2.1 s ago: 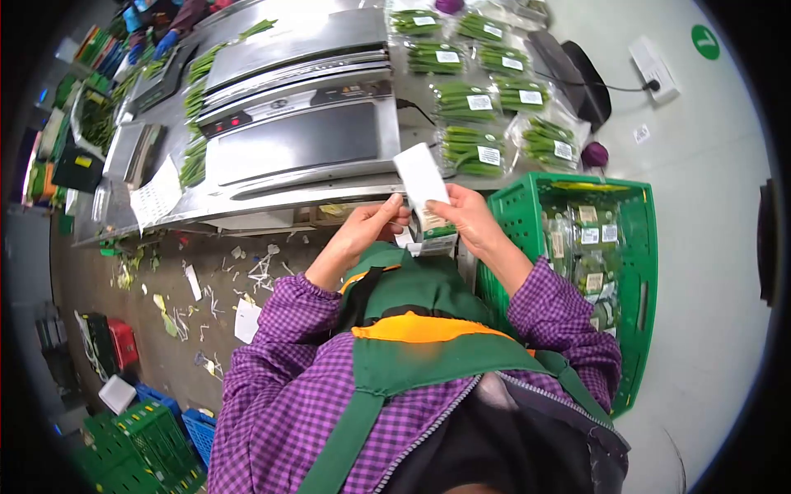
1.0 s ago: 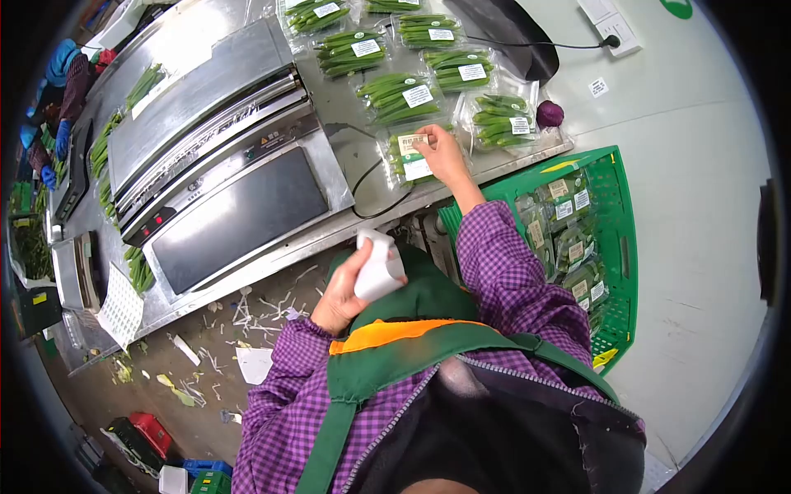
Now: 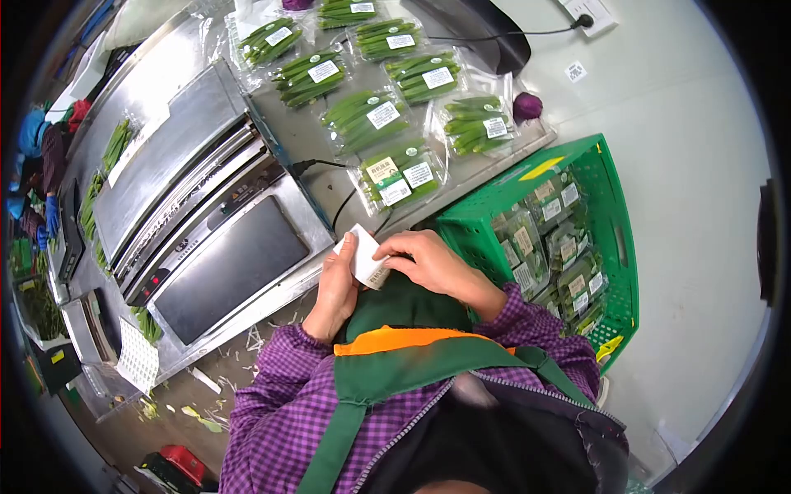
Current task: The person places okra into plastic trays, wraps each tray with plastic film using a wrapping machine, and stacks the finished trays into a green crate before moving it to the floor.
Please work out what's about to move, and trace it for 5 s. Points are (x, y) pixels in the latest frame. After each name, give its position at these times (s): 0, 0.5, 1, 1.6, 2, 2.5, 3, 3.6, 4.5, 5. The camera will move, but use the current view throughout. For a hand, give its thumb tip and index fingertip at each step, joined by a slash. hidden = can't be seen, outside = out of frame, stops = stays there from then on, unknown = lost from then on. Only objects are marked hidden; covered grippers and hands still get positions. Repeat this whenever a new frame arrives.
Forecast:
white label backing strip: (365, 257) (333, 247) (346, 282) (356, 261) (388, 257) (355, 253) (384, 274) (386, 257) (317, 269) (332, 277)
green and white product label: hidden (345, 252) (348, 127) stops
left hand: (348, 235)/(370, 237) (307, 232)/(331, 229) (318, 256)/(355, 264) (347, 245)/(368, 243) (376, 238)/(399, 242) (332, 232)/(356, 236) (388, 281)/(400, 283) (373, 239)/(394, 242) (292, 259)/(342, 260) (310, 261)/(337, 262)
right hand: (387, 266)/(376, 249) (370, 242)/(368, 237) (343, 119)/(343, 104) (386, 274)/(366, 252) (409, 273)/(403, 266) (476, 113)/(474, 107) (471, 123)/(468, 106) (412, 271)/(404, 262) (287, 71)/(291, 59) (293, 141)/(281, 133)

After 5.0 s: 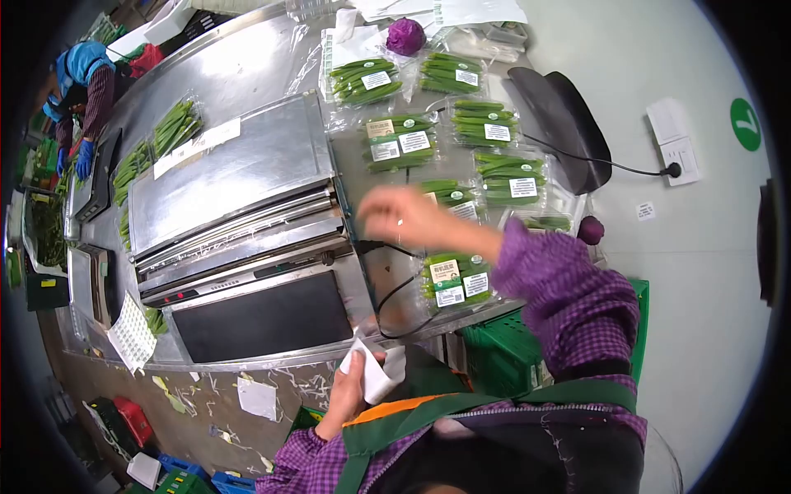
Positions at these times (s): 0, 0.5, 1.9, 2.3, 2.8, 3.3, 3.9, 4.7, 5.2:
white label backing strip: (373, 372) (360, 364) (362, 363) (380, 361) (356, 349) (352, 376) (366, 371) (382, 345) hidden
wrapped okra tray: (483, 123) (483, 123) (483, 123) (483, 123) (483, 123) (483, 123) (481, 125) (568, 276) (600, 376)
green and white product label: hidden (371, 380) (350, 82) (350, 82) (350, 82) (350, 82) (350, 82) hidden hidden
green and white product label: hidden hidden hidden hidden (380, 351) (467, 120) (467, 120) hidden hidden
left hand: (357, 352)/(381, 357) (330, 353)/(353, 348) (344, 341)/(374, 342) (377, 350)/(398, 349) (329, 339)/(350, 336) (341, 353)/(351, 358) (355, 371)/(350, 376) unknown
right hand: (377, 236)/(366, 219) (399, 374)/(393, 372) (399, 380)/(374, 365) (408, 381)/(399, 372) (414, 334)/(408, 331) (468, 113)/(474, 103) (501, 126)/(514, 117) unknown

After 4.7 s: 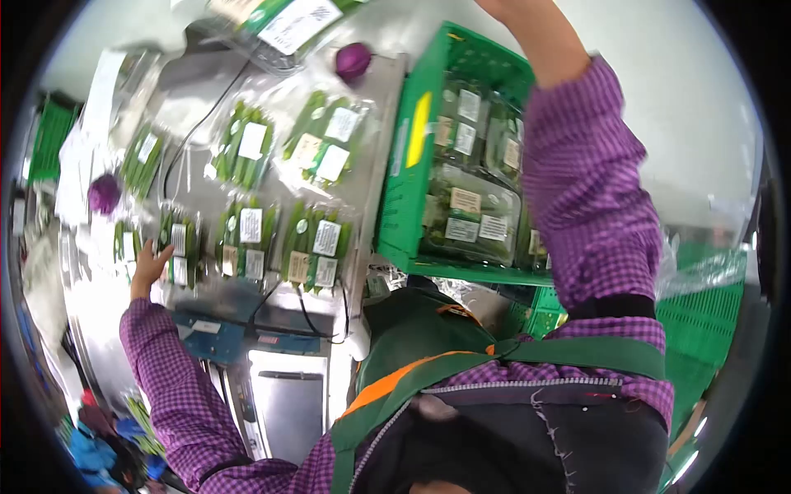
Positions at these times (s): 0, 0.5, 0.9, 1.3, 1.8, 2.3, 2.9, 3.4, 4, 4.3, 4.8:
wrapped okra tray: (245, 240) (245, 240) (245, 240) (245, 240) (245, 240) (245, 240) (248, 232) (249, 235) (212, 242) (277, 227) (513, 207)
wrapped okra tray: (323, 138) (323, 138) (323, 138) (323, 138) (323, 138) (323, 138) (326, 134) (373, 79) (471, 201) (450, 191) (444, 185)
wrapped okra tray: (176, 254) (176, 253) (144, 253) (370, 173) (577, 161) (566, 153) stops
wrapped okra tray: (370, 129) (526, 139) (479, 109) stops

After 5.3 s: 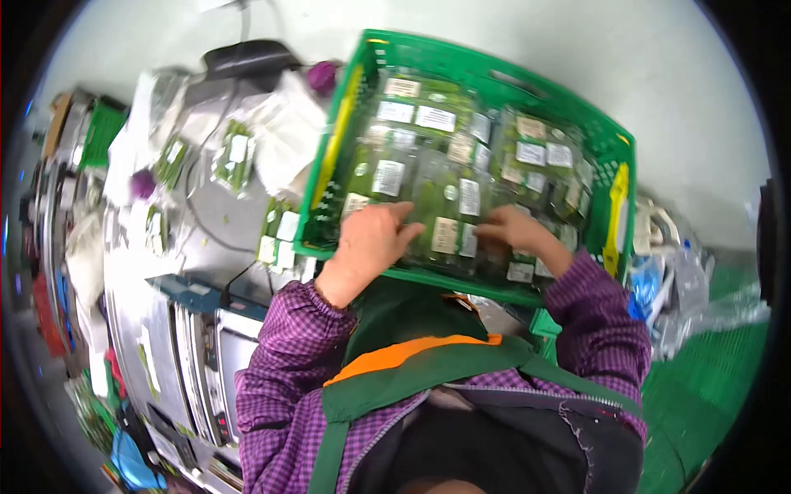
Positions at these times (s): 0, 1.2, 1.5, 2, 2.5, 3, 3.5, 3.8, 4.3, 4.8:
wrapped okra tray: (281, 236) (283, 236) (234, 223) (532, 100) (504, 227) (483, 218) stops
wrapped okra tray: (157, 230) (164, 228) (158, 228) (92, 223) (330, 129) (553, 234) (540, 241) (524, 245) stops
green crate with yellow handles: (470, 173) (470, 173) (470, 173) (470, 173) (470, 173) (470, 173) (470, 173) (482, 181) (490, 187) (463, 475)
left hand: (410, 231)/(404, 204) (150, 243)/(143, 239) (137, 239)/(142, 245) (93, 252)/(101, 240) (302, 182)/(311, 167) (574, 261)/(563, 246) (566, 268)/(552, 263) (426, 155)/(404, 126) (368, 171)/(359, 143) outside
right hand: (482, 230)/(484, 231) (289, 211)/(302, 203) (237, 199)/(242, 192) (607, 84)/(583, 67) (541, 190)/(530, 196) (633, 232)/(632, 223) (635, 218)/(636, 209) (628, 215)/(624, 203) (642, 307)/(642, 291) outside

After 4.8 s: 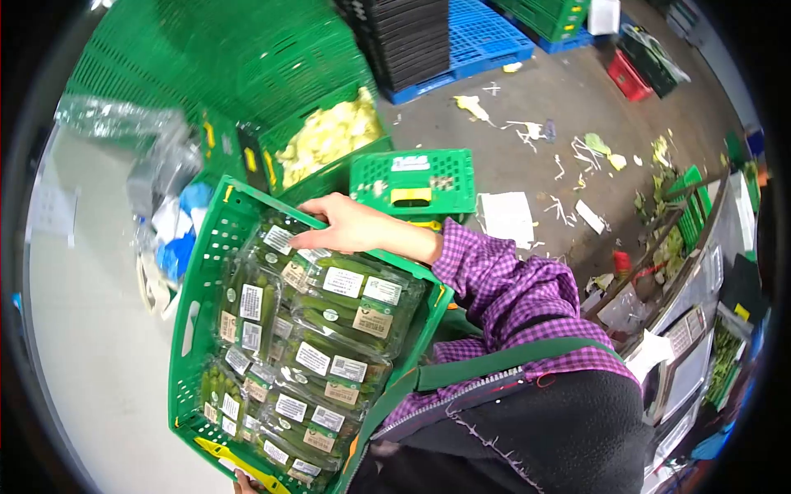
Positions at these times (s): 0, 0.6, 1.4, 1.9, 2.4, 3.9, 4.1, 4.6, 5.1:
green crate with yellow handles: (303, 346) (526, 147) (561, 103) (556, 100) (552, 86) (484, 139) stops
white foam lid: outside outside outside outside outside outside outside outside (427, 9)
left hand: (265, 491)/(242, 478) (368, 325)/(372, 329) (441, 252)/(435, 254) (492, 241)/(483, 242) (451, 120)/(445, 130) (519, 195)/(515, 194) (514, 179)/(507, 183) (444, 212)/(440, 214) (538, 207)/(535, 210)
right hand: (300, 246)/(301, 233) (667, 64)/(645, 54) (673, 52)/(656, 39) (624, 21)/(610, 17) (607, 33)/(602, 36) (488, 0)/(480, 3) outside outside outside

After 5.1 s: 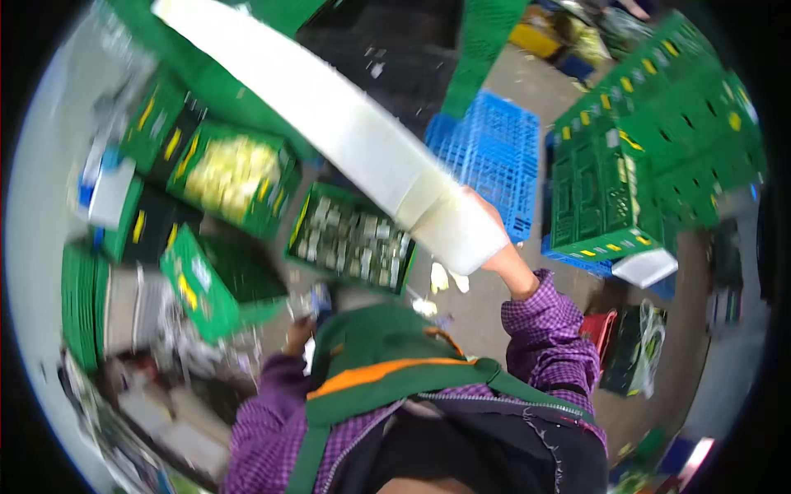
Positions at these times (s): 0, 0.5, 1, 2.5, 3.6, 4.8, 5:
wrapped okra tray: hidden hidden hidden (76, 400) (76, 400) (85, 438) (77, 430)
white foam lid: (334, 123) (374, 239) (357, 235) (205, 263) hidden hidden hidden
left hand: (312, 322)/(313, 321) (337, 402)/(334, 398) (352, 440)/(347, 437) (226, 442)/(231, 442) (76, 404)/(82, 406) (89, 443)/(91, 445) (81, 429)/(82, 432)
right hand: (440, 239)/(439, 211) (443, 290)/(434, 285) (408, 278)/(399, 275) (193, 358)/(196, 355) (63, 313)/(62, 311) (39, 280)/(36, 280) (38, 284)/(35, 281)

